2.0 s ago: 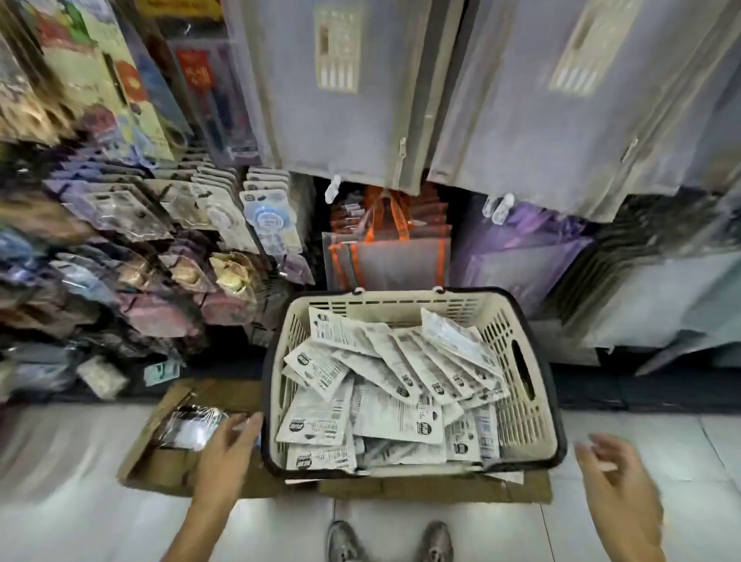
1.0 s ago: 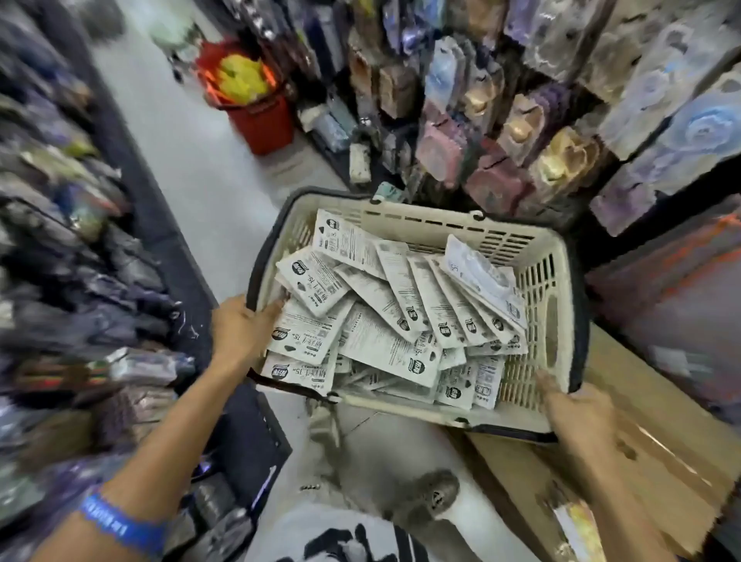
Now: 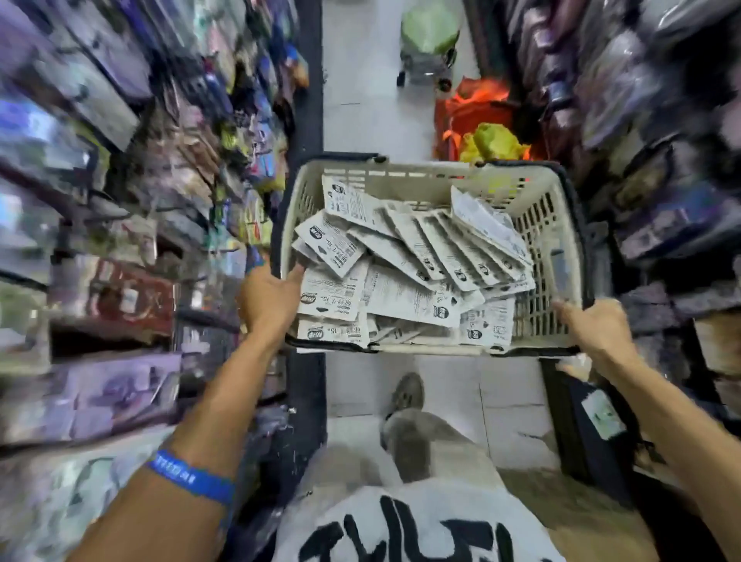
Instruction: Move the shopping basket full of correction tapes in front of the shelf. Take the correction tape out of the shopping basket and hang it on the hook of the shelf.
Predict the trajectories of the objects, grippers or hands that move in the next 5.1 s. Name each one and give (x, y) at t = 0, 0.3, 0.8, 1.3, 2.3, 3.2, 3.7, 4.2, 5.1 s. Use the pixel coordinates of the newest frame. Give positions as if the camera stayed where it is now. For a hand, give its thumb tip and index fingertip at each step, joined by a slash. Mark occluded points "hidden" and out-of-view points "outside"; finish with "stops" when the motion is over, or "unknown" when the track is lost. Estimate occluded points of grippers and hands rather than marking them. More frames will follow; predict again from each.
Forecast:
beige shopping basket with black rim: (428, 255) (408, 76) outside outside outside outside (348, 19) (353, 28) (355, 27)
left hand: (305, 258)/(298, 280) (300, 75)/(294, 96) outside outside outside outside (350, 46)/(356, 51) (359, 58)/(359, 68) (350, 31)/(338, 33)
right hand: (551, 298)/(570, 325) (514, 101)/(520, 116) outside outside outside outside outside (348, 7)/outside (348, 31)/(333, 14)

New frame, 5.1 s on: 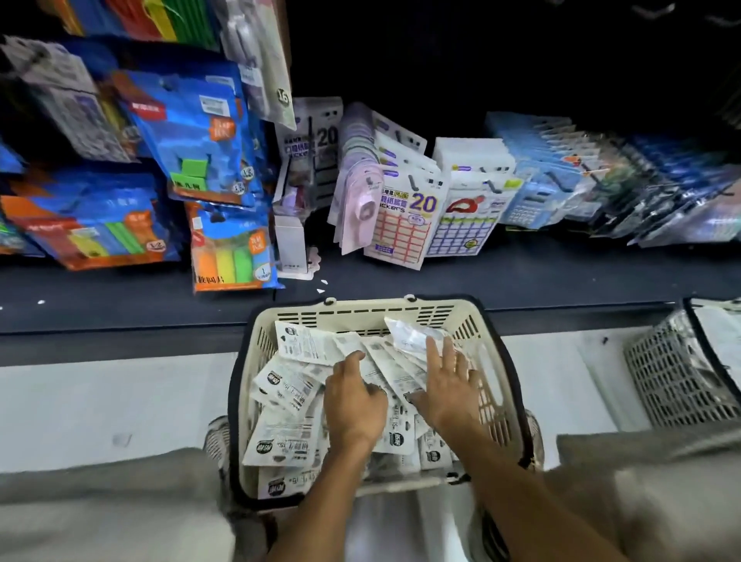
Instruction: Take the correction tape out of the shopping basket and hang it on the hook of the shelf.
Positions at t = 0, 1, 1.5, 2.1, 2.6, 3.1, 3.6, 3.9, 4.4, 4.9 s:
white correction tape pack: hidden hidden hidden (446, 401) (446, 401) (446, 401) (446, 401) (446, 401) (422, 362) (360, 89)
white correction tape pack: hidden hidden hidden (397, 419) (397, 419) (376, 434) (385, 354) (383, 333) (362, 286) outside
white correction tape pack: hidden hidden (413, 234) (422, 214) (336, 224) (306, 269) (363, 268) (353, 294) (313, 249) outside
white correction tape pack: hidden (416, 363) (410, 312) (412, 297) (377, 255) (334, 312) (336, 325) (357, 305) (353, 219) outside
left hand: (369, 386)/(358, 350) (345, 307)/(347, 319) (400, 334)/(369, 246) (398, 343)/(399, 317) (344, 245)/(368, 251) (349, 299)/(328, 281) (362, 306)/(357, 302) (395, 330)/(387, 316) (369, 282)/(353, 257) outside
right hand: (419, 385)/(437, 331) (456, 334)/(425, 294) (445, 289)/(427, 257) (415, 241)/(413, 235) (425, 290)/(376, 239) (407, 418)/(395, 399) (405, 297)/(405, 302) (413, 267)/(415, 275) (405, 397)/(431, 362) (397, 176)/(386, 157)

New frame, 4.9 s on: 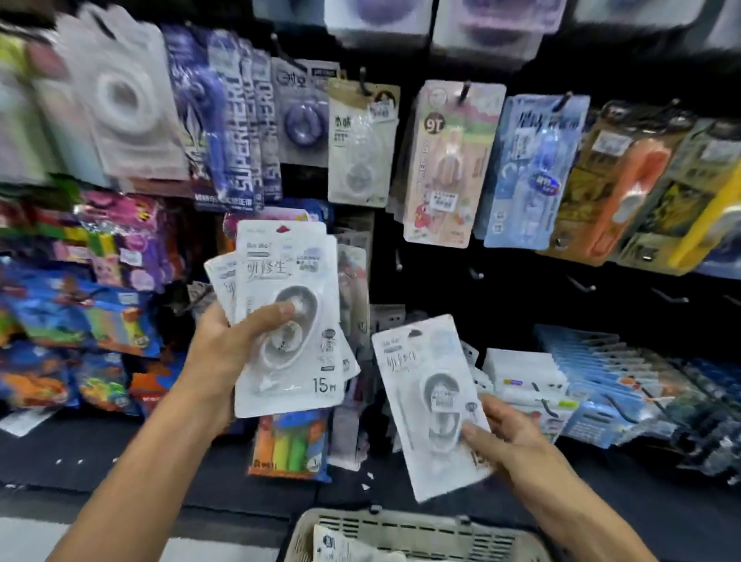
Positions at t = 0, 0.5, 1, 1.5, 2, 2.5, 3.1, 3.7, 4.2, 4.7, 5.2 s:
white correction tape pack: (432, 406) (401, 324) (400, 258) hidden hidden hidden hidden hidden hidden hidden hidden
white correction tape pack: (287, 324) (298, 317) (345, 326) (412, 312) (397, 281) (397, 281) (397, 281) hidden hidden hidden hidden
white correction tape pack: (226, 284) (230, 280) (289, 294) (326, 344) (316, 340) (350, 349) (395, 338) (408, 325) (395, 244) stops
white correction tape pack: (281, 229) (283, 227) (306, 258) (332, 258) (317, 256) (341, 263) (303, 308) (294, 302) (317, 319) (399, 328) (409, 325)
left hand: (298, 319)/(286, 286) (299, 310)/(293, 285) (352, 318)/(334, 296) (338, 317)/(320, 296) (324, 320)/(310, 299) (353, 318)/(344, 308) (302, 291)/(296, 287) (295, 286)/(291, 283) (316, 299)/(313, 295) (329, 321)/(310, 292) (319, 334)/(291, 274)
right hand: (455, 429)/(444, 401) (423, 339)/(414, 336) (359, 346)/(366, 334) (436, 334)/(437, 344) (400, 330)/(428, 300) (380, 349)/(382, 347) (416, 356)/(410, 338) (429, 348)/(424, 335) (376, 319)/(396, 301) (423, 338)/(421, 329) (432, 338)/(429, 327)

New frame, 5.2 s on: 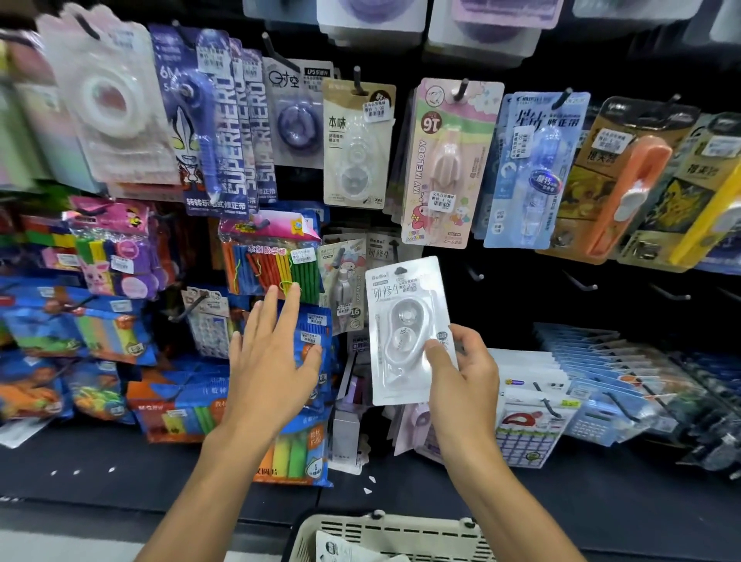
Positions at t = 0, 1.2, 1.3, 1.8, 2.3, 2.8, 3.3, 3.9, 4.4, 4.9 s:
white correction tape pack: (410, 330) (379, 265) stops
white correction tape pack: hidden hidden hidden hidden hidden outside outside outside (465, 542) (476, 482)
white correction tape pack: hidden hidden hidden hidden hidden outside outside (409, 496) (407, 440) (401, 405)
white correction tape pack: hidden hidden hidden hidden outside (391, 454) (382, 480) (408, 455) (433, 444) (435, 387)
white correction tape pack: hidden hidden hidden hidden hidden (459, 497) (426, 478) (379, 523) (394, 520) (393, 480)
left hand: (317, 340)/(288, 280) outside outside/(392, 557) outside outside (414, 512)/(403, 483) (408, 532)/(400, 475) (410, 528)/(381, 489) (421, 531)/(392, 472) (432, 486)/(395, 435)
right hand: (433, 343)/(430, 332) outside outside outside (441, 518)/(436, 520) (453, 539)/(441, 517) (440, 516)/(428, 508) outside (493, 497)/(482, 483) (470, 423)/(477, 402)

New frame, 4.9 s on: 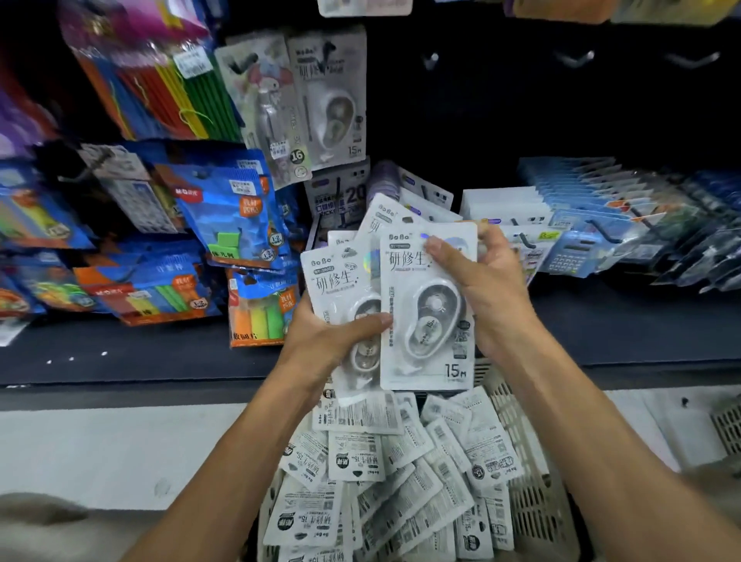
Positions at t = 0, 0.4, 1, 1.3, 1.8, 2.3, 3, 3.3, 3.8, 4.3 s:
white correction tape pack: (427, 306) (320, 111) (304, 142) (320, 139) (327, 135) (290, 28) (290, 28) hidden hidden hidden
white correction tape pack: (342, 239) outside outside outside outside (169, 59) (314, 127) (295, 29) stops
white correction tape pack: (388, 220) outside (131, 5) (145, 5) (170, 16) (220, 26) (139, 13) (195, 35) (274, 86) (331, 132)
white correction tape pack: (347, 319) (235, 160) (150, 155) (173, 162) (189, 175) (232, 182) (160, 155) (199, 171) (254, 199) (219, 144)
left hand: (384, 317)/(351, 280) (268, 141)/(230, 100) (140, 104)/(122, 76) (151, 105)/(143, 85) (171, 120)/(161, 96) (189, 112)/(224, 110) (130, 92)/(136, 76) (179, 115)/(182, 103) (208, 134)/(234, 123) (203, 111)/(203, 79)
right hand: (423, 250)/(435, 231) (354, 206)/(349, 185) (346, 196)/(326, 172) (357, 191)/(341, 168) (352, 180)/(363, 166) (277, 170)/(249, 170) (360, 153)/(345, 143) (340, 148)/(369, 138) (312, 160)/(302, 143) (353, 134)/(354, 120)

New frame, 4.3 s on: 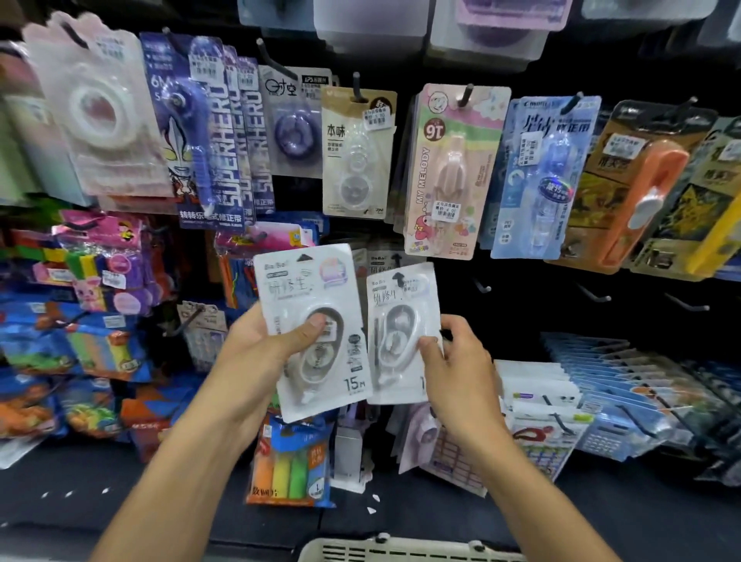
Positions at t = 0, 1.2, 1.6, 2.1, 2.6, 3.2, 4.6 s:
white correction tape pack: (404, 333) (373, 306) hidden hidden hidden hidden hidden
white correction tape pack: (313, 333) (396, 327) stops
white correction tape pack: hidden hidden hidden hidden hidden outside (400, 348)
white correction tape pack: hidden outside outside outside outside outside (224, 316)
left hand: (322, 326)/(319, 294) (352, 359)/(336, 299) outside outside outside outside (291, 351)/(274, 297)
right hand: (421, 335)/(422, 323) (415, 381)/(427, 361) outside outside outside outside (414, 316)/(414, 315)

